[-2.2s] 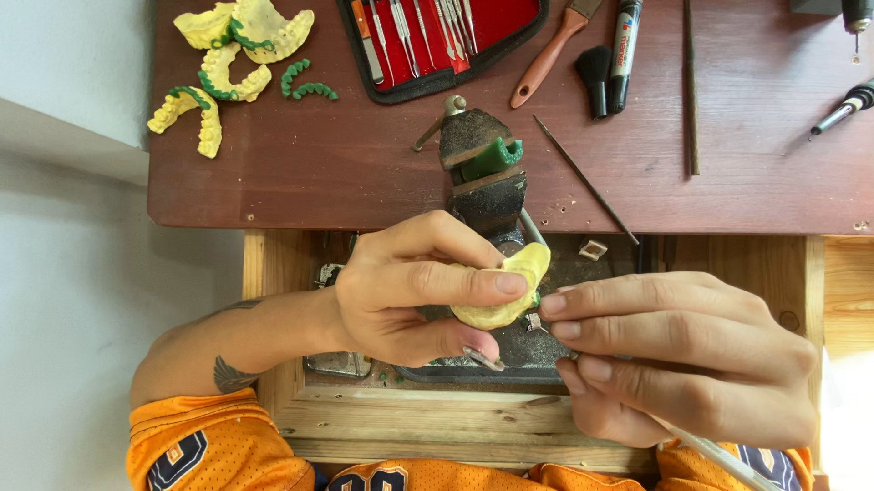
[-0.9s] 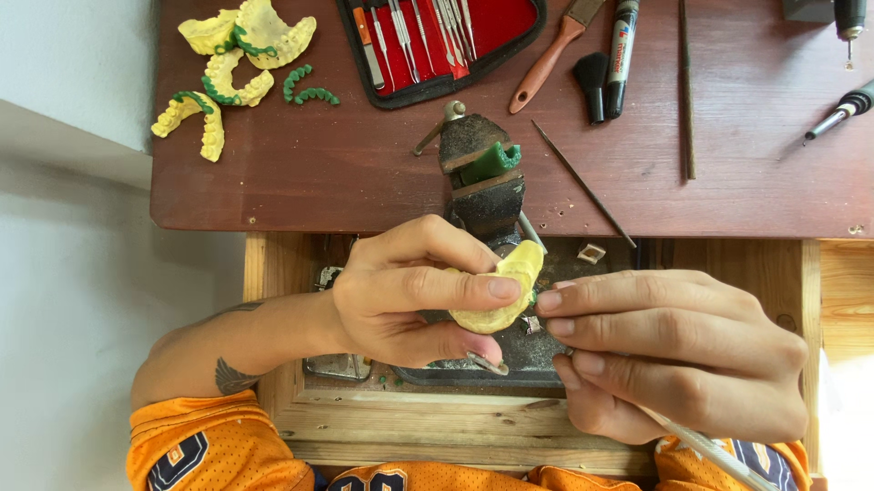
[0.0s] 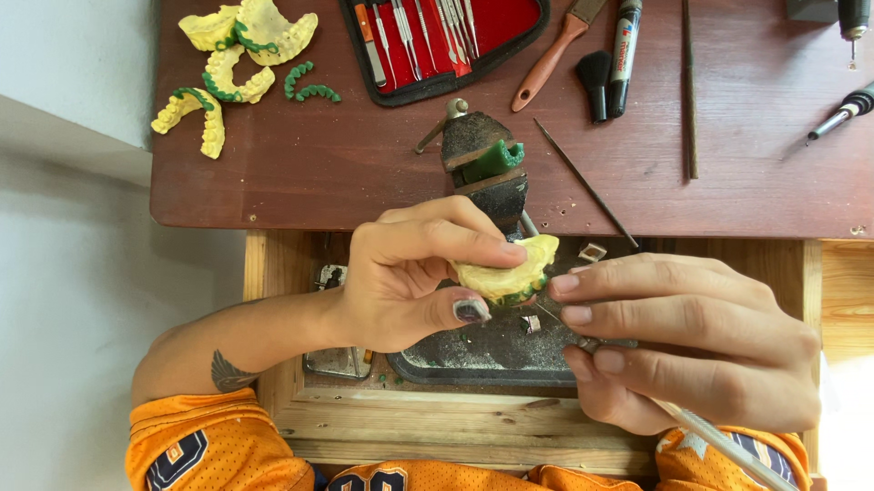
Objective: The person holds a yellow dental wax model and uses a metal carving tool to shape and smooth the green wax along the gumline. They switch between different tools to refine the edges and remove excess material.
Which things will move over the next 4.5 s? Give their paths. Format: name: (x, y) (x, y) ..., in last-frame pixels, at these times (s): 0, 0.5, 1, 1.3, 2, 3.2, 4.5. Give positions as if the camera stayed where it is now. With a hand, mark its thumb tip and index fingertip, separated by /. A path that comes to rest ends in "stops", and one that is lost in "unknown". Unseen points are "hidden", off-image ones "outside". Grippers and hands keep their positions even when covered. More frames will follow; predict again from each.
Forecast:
yellow dental model with green wax teeth: (508, 273) (514, 273) (506, 267) (503, 269) (501, 274) (497, 276) (503, 290)
silver metal carving scalpel: (662, 404) (660, 411) (638, 413) (652, 400) (659, 399) (665, 404) (675, 371)
left hand: (473, 306)/(510, 253) (483, 296)/(517, 248) (499, 327)/(501, 259) (471, 315)/(510, 250) (485, 316)/(506, 279) (471, 328)/(499, 285) (462, 291)/(515, 280)
right hand: (566, 358)/(610, 358) (569, 373)/(610, 370) (555, 369)/(588, 362) (558, 357)/(591, 349) (566, 358)/(596, 356) (569, 378)/(594, 363) (557, 357)/(590, 350)

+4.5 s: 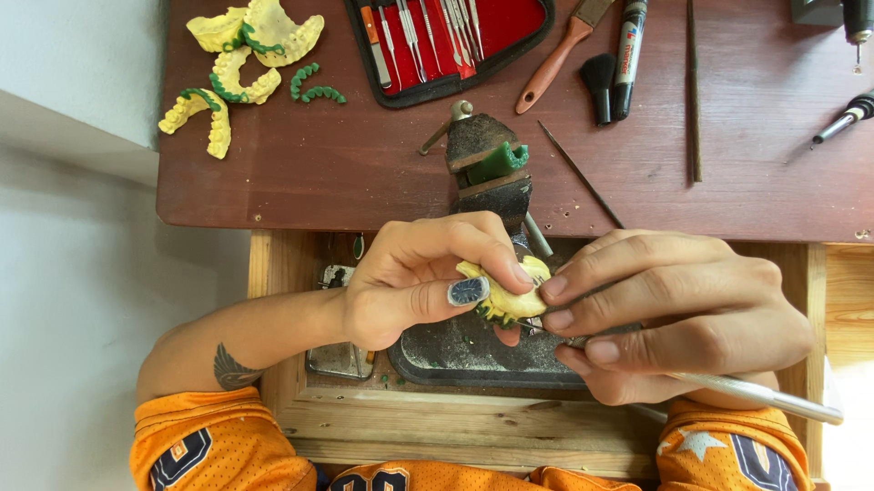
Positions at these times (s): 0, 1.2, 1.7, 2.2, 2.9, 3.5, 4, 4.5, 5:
yellow dental model with green wax teeth: (508, 292) (510, 292) (515, 290) (514, 290) (518, 278) (520, 279) (519, 279) (519, 275) (522, 267)
silver metal carving scalpel: (680, 375) (676, 377) (692, 373) (680, 378) (694, 405) (692, 407) (689, 407) (686, 408) (676, 415)
left hand: (467, 293)/(520, 283) (467, 288)/(520, 279) (465, 282)/(516, 280) (464, 278)/(514, 280) (473, 300)/(513, 267) (475, 313)/(510, 269) (472, 308)/(507, 268) (464, 301)/(509, 267) (477, 317)/(504, 284)
right hand: (561, 359)/(595, 353) (554, 352)/(586, 350) (583, 345)/(620, 351) (561, 359)/(594, 353) (589, 371)/(624, 373) (583, 371)/(612, 369) (585, 371)/(614, 369) (582, 368)/(603, 368) (569, 371)/(603, 370)

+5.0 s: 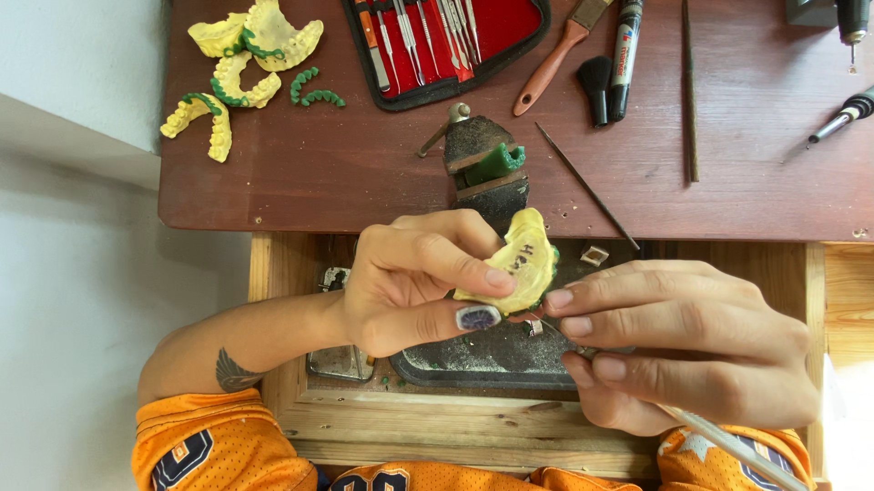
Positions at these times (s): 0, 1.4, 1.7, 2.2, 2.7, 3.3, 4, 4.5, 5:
silver metal carving scalpel: (672, 411) (662, 400) (663, 403) (660, 401) (656, 399) (646, 388) (640, 385) (641, 390) (679, 389)
left hand: (476, 315)/(501, 282) (487, 323)/(495, 304) (487, 328)/(492, 303) (482, 325)/(490, 296) (478, 329)/(491, 292) (476, 323)/(489, 284) (476, 321)/(491, 274) (476, 321)/(491, 274) (485, 299)/(516, 257)
right hand: (566, 368)/(600, 367) (555, 359)/(585, 358) (566, 363)/(599, 367) (555, 359)/(594, 366) (553, 363)/(590, 361) (551, 356)/(581, 353) (554, 354)/(596, 359) (558, 354)/(598, 364) (603, 350)/(642, 357)

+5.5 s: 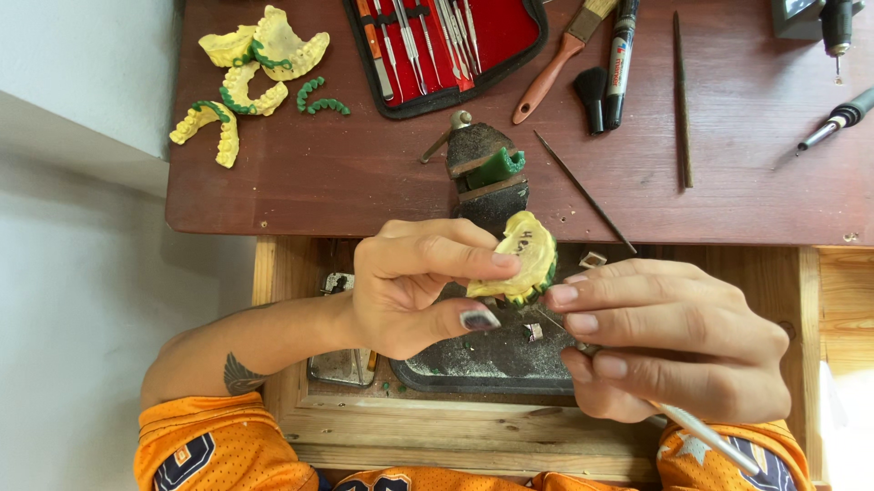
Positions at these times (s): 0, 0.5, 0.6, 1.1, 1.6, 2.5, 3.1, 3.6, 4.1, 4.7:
yellow dental model with green wax teeth: (520, 263) (517, 256) (518, 259) (515, 270) (500, 287) (515, 253) (491, 239) (505, 284) (493, 296) (492, 311)
silver metal carving scalpel: (647, 398) (618, 391) (618, 391) (739, 347) (662, 305) (627, 296) (759, 255) (672, 367) (677, 374) (679, 380)
left hand: (484, 315)/(505, 260) (480, 317)/(490, 275) (479, 319)/(489, 281) (473, 309)/(500, 266) (468, 251)/(517, 248) (511, 307)/(516, 237) (476, 250)/(516, 207) (497, 297)/(509, 267) (511, 303)/(520, 283) (512, 323)/(511, 304)
right hand: (570, 355)/(603, 357) (541, 357)/(580, 361) (545, 362)/(582, 368) (840, 482)/(755, 253) (535, 326)/(586, 294) (510, 294)/(571, 274) (670, 187)/(722, 160) (579, 342)/(599, 324) (569, 331)/(602, 336) (567, 340)/(601, 343)

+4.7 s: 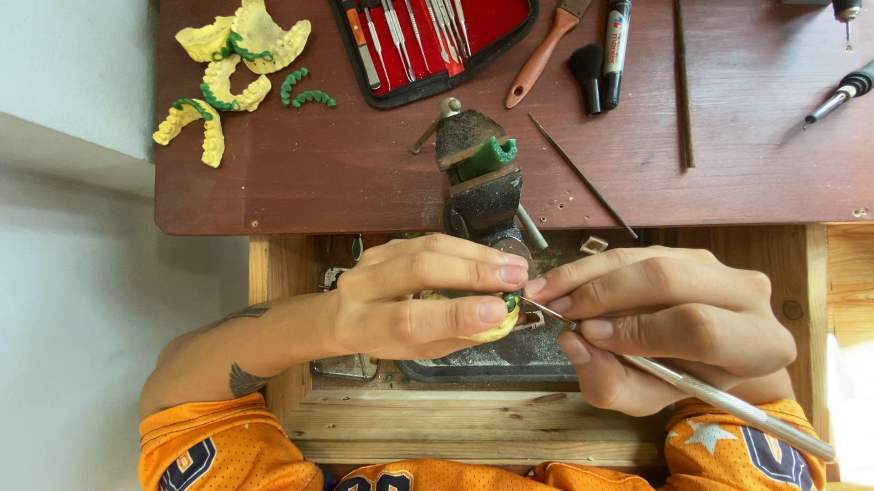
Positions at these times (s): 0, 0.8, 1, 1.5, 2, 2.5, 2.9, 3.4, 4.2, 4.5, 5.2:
silver metal carving scalpel: (677, 379) (672, 388) (667, 387) (664, 389) (659, 389) (656, 387) stops
left hand: (504, 322)/(500, 305) (505, 326)/(495, 315) (504, 320)/(494, 313) (503, 323)/(493, 317) (494, 322)/(491, 322) (496, 320)/(489, 319) (498, 323)/(490, 314) (488, 326)/(489, 324) stops

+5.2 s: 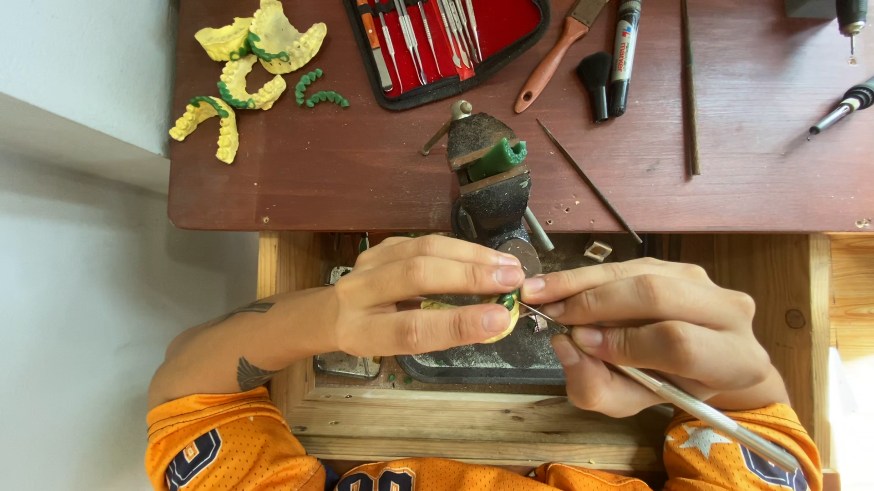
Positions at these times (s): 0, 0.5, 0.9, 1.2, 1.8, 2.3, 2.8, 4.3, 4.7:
yellow dental model with green wax teeth: (481, 311) (482, 313) (481, 314) (488, 303) (497, 297) (496, 297) (487, 277) stops
silver metal carving scalpel: (657, 386) (660, 382) (660, 385) (673, 381) (657, 377) (652, 375) (674, 358) (659, 356) (659, 363)
left hand: (495, 322)/(500, 317) (496, 326)/(502, 319) (497, 324)/(498, 319) (499, 328)/(493, 287) (485, 327)/(494, 268) (496, 332)/(502, 261) (501, 316)/(494, 247) (502, 322)/(495, 251) (504, 321)/(497, 253)
right hand: (556, 343)/(591, 352) (564, 343)/(595, 345) (564, 345)/(596, 352) (591, 364)/(621, 359) (565, 350)/(600, 348) (591, 359)/(587, 343) (570, 328)/(613, 328) (560, 327)/(590, 325) (556, 325)/(597, 333)

